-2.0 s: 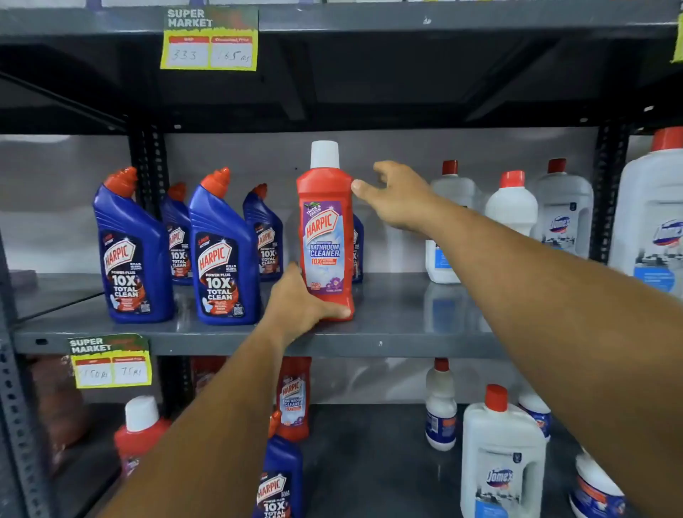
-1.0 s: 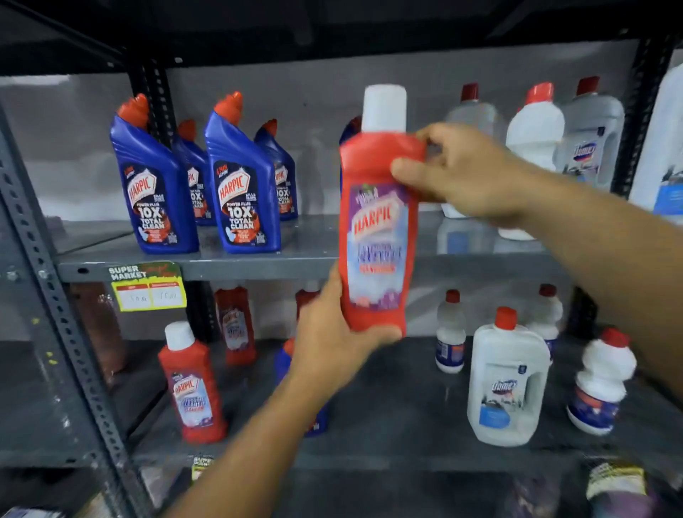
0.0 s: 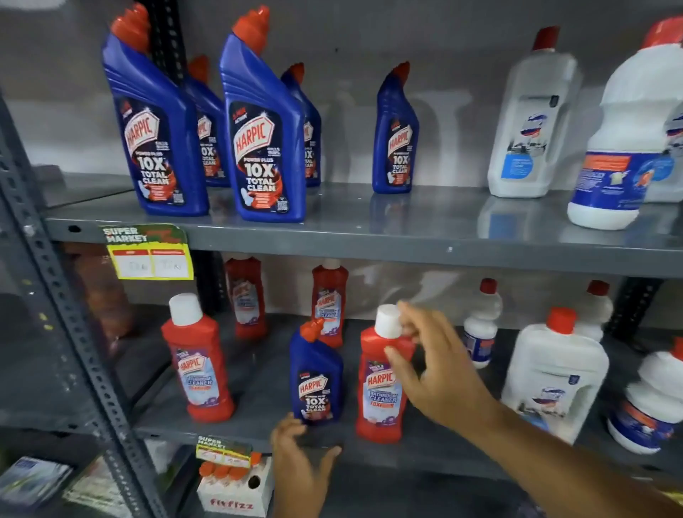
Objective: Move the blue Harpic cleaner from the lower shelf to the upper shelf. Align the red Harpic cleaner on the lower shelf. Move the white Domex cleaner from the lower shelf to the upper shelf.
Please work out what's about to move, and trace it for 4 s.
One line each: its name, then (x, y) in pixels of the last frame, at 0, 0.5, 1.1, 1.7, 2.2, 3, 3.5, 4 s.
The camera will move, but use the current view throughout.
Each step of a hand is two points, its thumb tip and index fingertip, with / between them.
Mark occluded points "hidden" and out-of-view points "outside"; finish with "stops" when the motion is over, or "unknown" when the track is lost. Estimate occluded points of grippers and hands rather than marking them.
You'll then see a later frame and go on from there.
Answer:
red Harpic bathroom cleaner bottle: (383, 379) (383, 377) (383, 377) (383, 377) (383, 377) (317, 365) stops
blue Harpic toilet cleaner bottle: (316, 376) (308, 375) (316, 267) (403, 136) stops
left hand: (343, 439)/(306, 418) (305, 428)/(299, 401) (316, 352)/(316, 304) (388, 223)/(376, 191) (310, 422)/(320, 397) (302, 434)/(295, 386) (500, 450)/(469, 390) (533, 438)/(517, 403)
right hand: (384, 349)/(391, 301) (307, 353)/(318, 331) (316, 194)/(317, 178) (403, 72)/(397, 72) (421, 416)/(415, 366) (334, 432)/(346, 382) (599, 374)/(605, 335) (601, 393)/(590, 336)

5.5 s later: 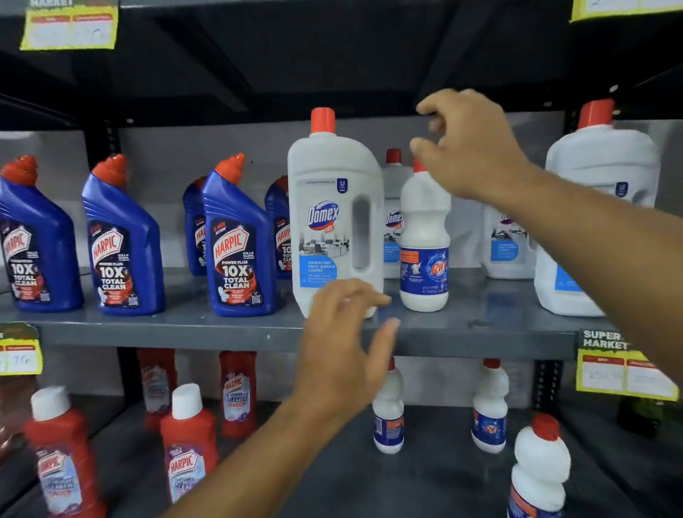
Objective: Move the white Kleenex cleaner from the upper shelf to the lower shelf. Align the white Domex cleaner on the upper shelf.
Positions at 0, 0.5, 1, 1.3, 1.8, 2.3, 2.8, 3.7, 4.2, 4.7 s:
large white Domex cleaner bottle: (336, 219) (336, 219) (336, 219) (336, 219) (336, 219) (336, 219) (338, 222) (413, 220) stops
small white bottle with red cap and blue label: (425, 237) (430, 232) (467, 331) (420, 472) (412, 478) (428, 489) (428, 489) (428, 489) (428, 489) (407, 476)
left hand: (398, 318)/(385, 287) (453, 301)/(418, 285) (488, 475)/(456, 418) outside/(418, 509) outside/(403, 507) (382, 343)/(341, 298) (326, 257)/(323, 256) (386, 271)/(390, 254) (374, 446)/(371, 402) outside/(409, 511)
right hand: (410, 143)/(423, 109) (421, 178)/(432, 148) (455, 295)/(457, 227) (403, 444)/(406, 389) (403, 449)/(410, 405) (424, 331)/(424, 306) (373, 265)/(387, 217) (451, 260)/(466, 217) (467, 440)/(468, 394) outside/(401, 497)

